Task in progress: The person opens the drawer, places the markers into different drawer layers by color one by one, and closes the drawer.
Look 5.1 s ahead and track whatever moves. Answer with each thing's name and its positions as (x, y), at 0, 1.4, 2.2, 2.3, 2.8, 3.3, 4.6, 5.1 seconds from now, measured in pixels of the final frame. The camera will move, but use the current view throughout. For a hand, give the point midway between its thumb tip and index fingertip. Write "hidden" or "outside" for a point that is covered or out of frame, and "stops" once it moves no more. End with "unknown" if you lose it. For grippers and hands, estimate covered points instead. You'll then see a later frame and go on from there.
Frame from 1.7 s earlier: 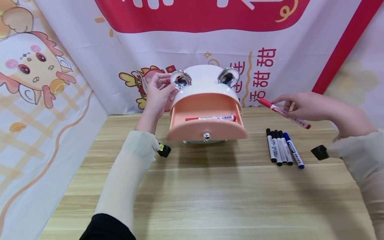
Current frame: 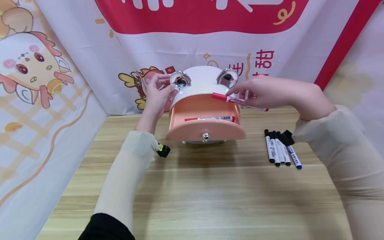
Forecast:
red-capped marker: (239, 101) (197, 115) (201, 116) (199, 117) (200, 118) stops
right hand: (230, 103) (192, 116) (194, 119) (194, 119) (195, 119) (202, 114) (213, 143) (204, 153)

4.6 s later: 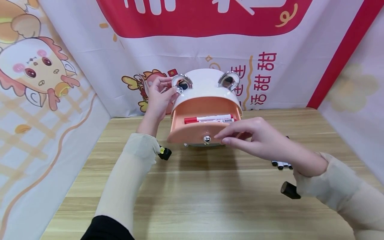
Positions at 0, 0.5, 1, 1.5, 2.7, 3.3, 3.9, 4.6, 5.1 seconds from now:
pink drawer with silver knob: (207, 129) (207, 129) (207, 129) (207, 129) (207, 124) (207, 118) (206, 113) (205, 109) (205, 109)
right hand: (218, 142) (209, 152) (200, 150) (197, 141) (201, 132) (201, 123) (201, 118) (200, 113) (200, 112)

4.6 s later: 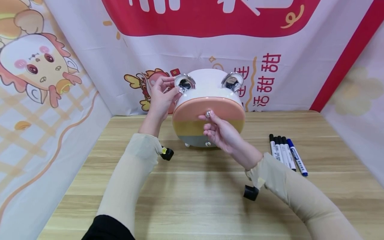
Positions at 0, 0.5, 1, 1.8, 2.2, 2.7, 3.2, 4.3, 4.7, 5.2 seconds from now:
yellow drawer with silver knob: (202, 130) (202, 130) (202, 130) (202, 130) (202, 130) (202, 130) (208, 129) (210, 132) (211, 134) (211, 136)
right hand: (203, 114) (203, 112) (204, 114) (209, 127) (213, 131) (207, 134) (204, 131) (205, 137) (206, 141) (206, 145)

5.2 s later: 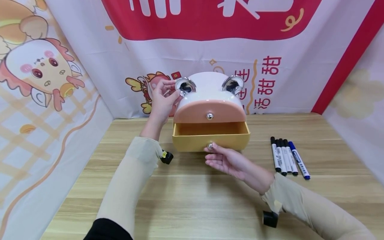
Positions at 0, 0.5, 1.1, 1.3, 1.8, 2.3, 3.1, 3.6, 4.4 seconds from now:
right hand: (207, 147) (208, 151) (208, 156) (207, 157) (206, 159) (207, 159) (207, 159) (211, 173) (241, 142)

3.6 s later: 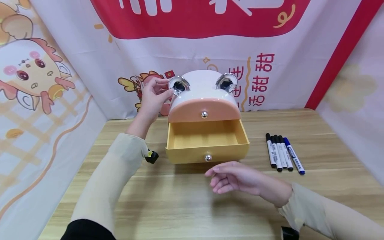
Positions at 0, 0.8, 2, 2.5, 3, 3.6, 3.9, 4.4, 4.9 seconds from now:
black-capped marker: (271, 151) (271, 151) (271, 151) (271, 151) (271, 151) (271, 151) (266, 151) (265, 150) (262, 149)
right hand: (207, 173) (236, 141) (256, 131) (259, 137) (264, 139) (264, 140) (264, 139) (264, 137) (258, 136)

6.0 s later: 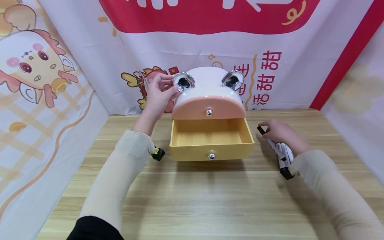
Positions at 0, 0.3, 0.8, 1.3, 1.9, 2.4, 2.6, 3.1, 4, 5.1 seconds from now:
black-capped marker: (271, 143) (272, 139) (273, 134) (277, 129) (277, 125) (267, 123) (258, 123) (239, 126) (217, 133) (210, 143)
right hand: (258, 132) (256, 128) (254, 123) (255, 118) (252, 115) (243, 115) (235, 117) (215, 119) (195, 129) (190, 144)

